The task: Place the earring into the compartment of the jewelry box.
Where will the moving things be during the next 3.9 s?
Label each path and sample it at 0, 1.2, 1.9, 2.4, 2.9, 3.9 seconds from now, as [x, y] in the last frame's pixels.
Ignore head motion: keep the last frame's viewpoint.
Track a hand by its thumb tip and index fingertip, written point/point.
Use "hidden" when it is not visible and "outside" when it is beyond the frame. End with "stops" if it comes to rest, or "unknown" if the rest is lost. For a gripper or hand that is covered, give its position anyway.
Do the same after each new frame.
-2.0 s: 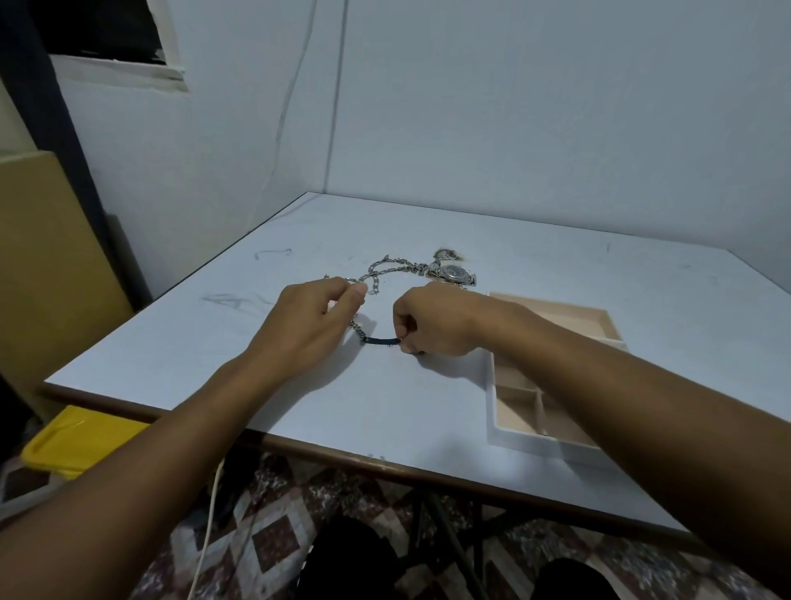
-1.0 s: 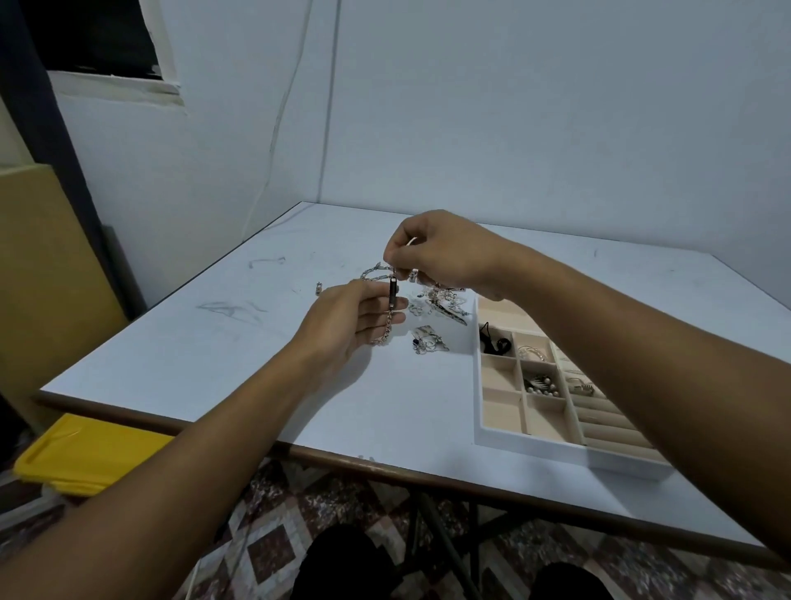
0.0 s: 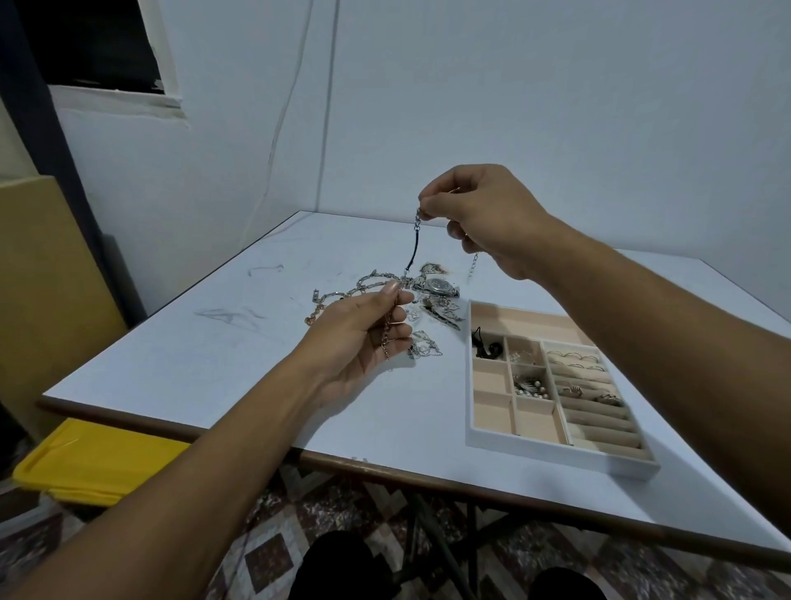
silver chain bracelet with black plate: [413, 251] [406, 279] [438, 294] [474, 332] [479, 346] [496, 374]
left hand: [399, 286]/[415, 300] [394, 235]/[412, 243] [430, 249]/[446, 260] [477, 293]/[501, 301] [478, 303]/[517, 324] [479, 281]/[514, 332]
right hand: [430, 208]/[424, 207] [505, 329]/[499, 336] [529, 332]/[529, 341] [481, 299]/[481, 299] [482, 312]/[492, 311] [501, 326]/[518, 330]

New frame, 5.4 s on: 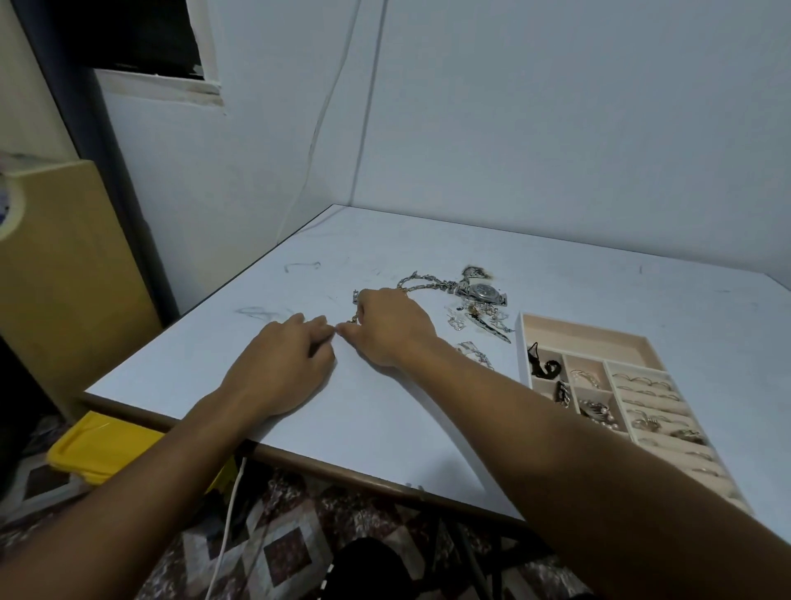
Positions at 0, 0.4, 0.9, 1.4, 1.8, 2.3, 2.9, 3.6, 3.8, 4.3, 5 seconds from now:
gold link chain bracelet: hidden [362, 310] [402, 342] [484, 354] [567, 338] [598, 312] [603, 306] [570, 331] [566, 343] [565, 372] [551, 395]
left hand: [328, 337]/[337, 326] [323, 336]/[332, 322] [375, 313]/[395, 307] [451, 292]/[483, 305] [517, 300]/[559, 323] [551, 318]/[591, 340] [587, 332]/[610, 341] [561, 303]/[579, 300] [563, 308]/[582, 305] [558, 323]/[588, 323] [535, 315]/[553, 316]
right hand: [340, 320]/[362, 319] [364, 330]/[373, 332] [417, 314]/[419, 318] [497, 297]/[483, 306] [566, 263]/[556, 271] [600, 217]/[592, 226] [634, 239]/[625, 244] [603, 367]/[605, 359] [593, 376]/[604, 371] [567, 349]/[560, 341] [587, 342]/[583, 339]

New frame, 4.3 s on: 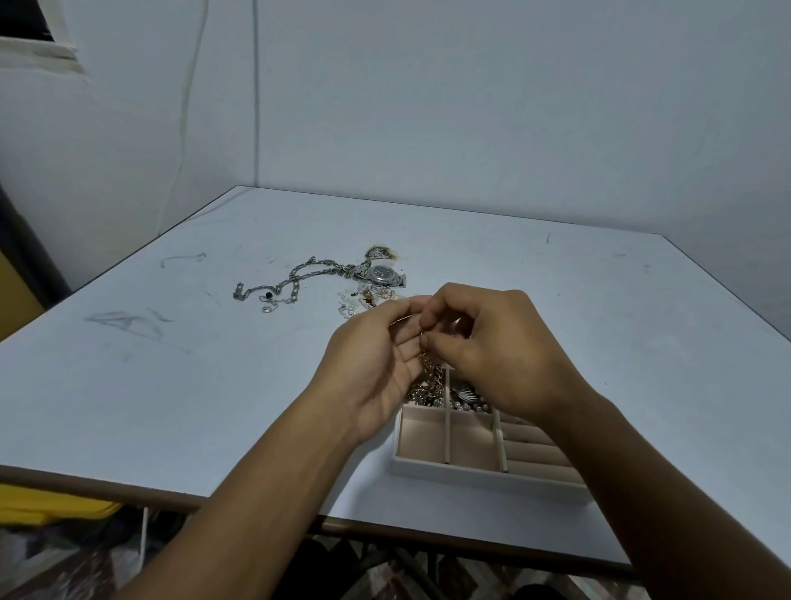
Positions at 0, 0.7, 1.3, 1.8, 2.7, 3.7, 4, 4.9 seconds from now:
gold link chain bracelet: [428, 359] [420, 383] stops
long silver dangling earring: [356, 348] [356, 348] [356, 348] [356, 348] [356, 340] [358, 266] [368, 264] [432, 313]
left hand: [422, 308]/[446, 306] [399, 301]/[418, 300] [387, 346]/[398, 331] [327, 324]/[343, 309] [297, 344]/[315, 332] [317, 250]/[352, 269] [341, 254]/[380, 275] [412, 276]/[461, 317]
right hand: [429, 335]/[418, 328] [454, 324]/[450, 322] [425, 374]/[416, 376] [408, 321]/[391, 327] [383, 338]/[369, 335] [368, 256]/[358, 257] [369, 244]/[363, 241] [441, 272]/[436, 261]

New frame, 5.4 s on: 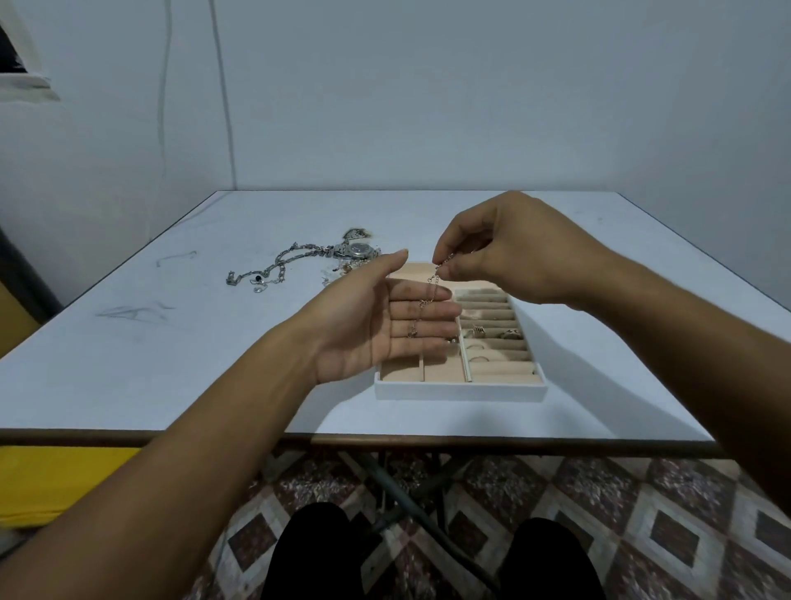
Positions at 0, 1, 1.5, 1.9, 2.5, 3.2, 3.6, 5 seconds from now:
long silver dangling earring: [423, 304] [443, 365] [441, 374] stops
heart earring with black stone: [306, 291] [306, 291] [306, 291] [306, 291] [306, 291] [319, 298] [320, 281] [420, 283]
left hand: [413, 256]/[450, 304] [432, 296]/[449, 325] [426, 283]/[445, 310] [346, 280]/[367, 292] [309, 314]/[320, 315] [312, 271]/[325, 278] [300, 238]/[333, 258] [400, 229]/[440, 286]
right hand: [439, 270]/[434, 265] [452, 355]/[446, 348] [461, 347]/[458, 346] [406, 329]/[400, 325] [335, 302]/[343, 287] [347, 286]/[348, 288] [340, 262]/[339, 263] [429, 256]/[430, 258]

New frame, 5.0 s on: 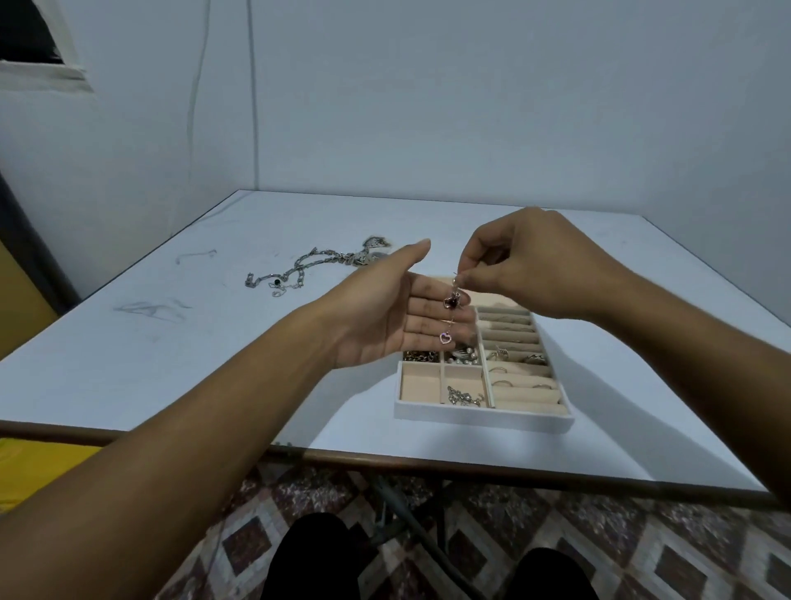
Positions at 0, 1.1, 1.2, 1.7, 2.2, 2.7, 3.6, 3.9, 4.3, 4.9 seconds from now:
heart earring with black stone: [451, 306] [470, 371] [466, 380] [461, 394] stops
small silver earring: [348, 290] [348, 290] [348, 290] [348, 290] [348, 290] [349, 288] [351, 283] [358, 281] [373, 264] [409, 279]
left hand: [430, 246]/[467, 307] [465, 284]/[473, 355] [458, 283]/[467, 352] [348, 276]/[368, 306] [327, 302]/[332, 286] [320, 310]/[328, 291] [328, 306]/[335, 293] [332, 288]/[337, 269] [333, 254]/[352, 258] [389, 254]/[418, 276]
right hand: [458, 276]/[460, 278] [485, 350]/[490, 358] [483, 352]/[488, 360] [447, 333]/[448, 334] [367, 288]/[355, 274] [342, 286]/[341, 293] [357, 287]/[345, 286] [372, 278]/[364, 282] [376, 255]/[375, 253] [416, 265]/[417, 261]

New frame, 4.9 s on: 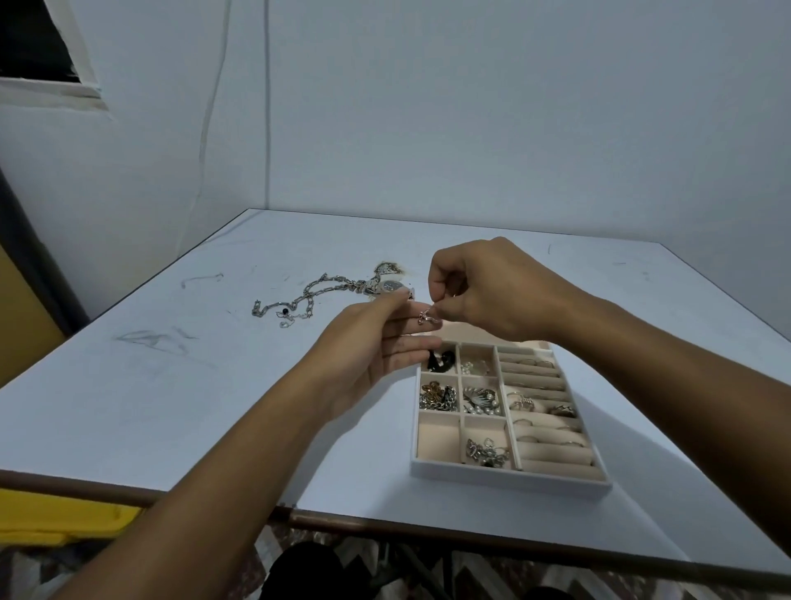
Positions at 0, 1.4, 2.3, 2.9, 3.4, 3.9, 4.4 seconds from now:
small silver earring: [426, 319] [487, 448] hidden hidden hidden hidden hidden
small silver drop earring: hidden hidden hidden [383, 284] [385, 287] [394, 303] [423, 326]
left hand: [406, 292]/[436, 316] [416, 334]/[428, 337] [355, 345]/[351, 348] [357, 341]/[363, 333] [371, 283]/[387, 280] [381, 283]/[403, 299] [414, 292]/[437, 323]
right hand: [435, 305]/[436, 301] [471, 356]/[475, 350] [396, 311]/[391, 316] [393, 279]/[389, 283] [390, 273]/[387, 277] [401, 289]/[401, 290] [435, 306]/[432, 309]

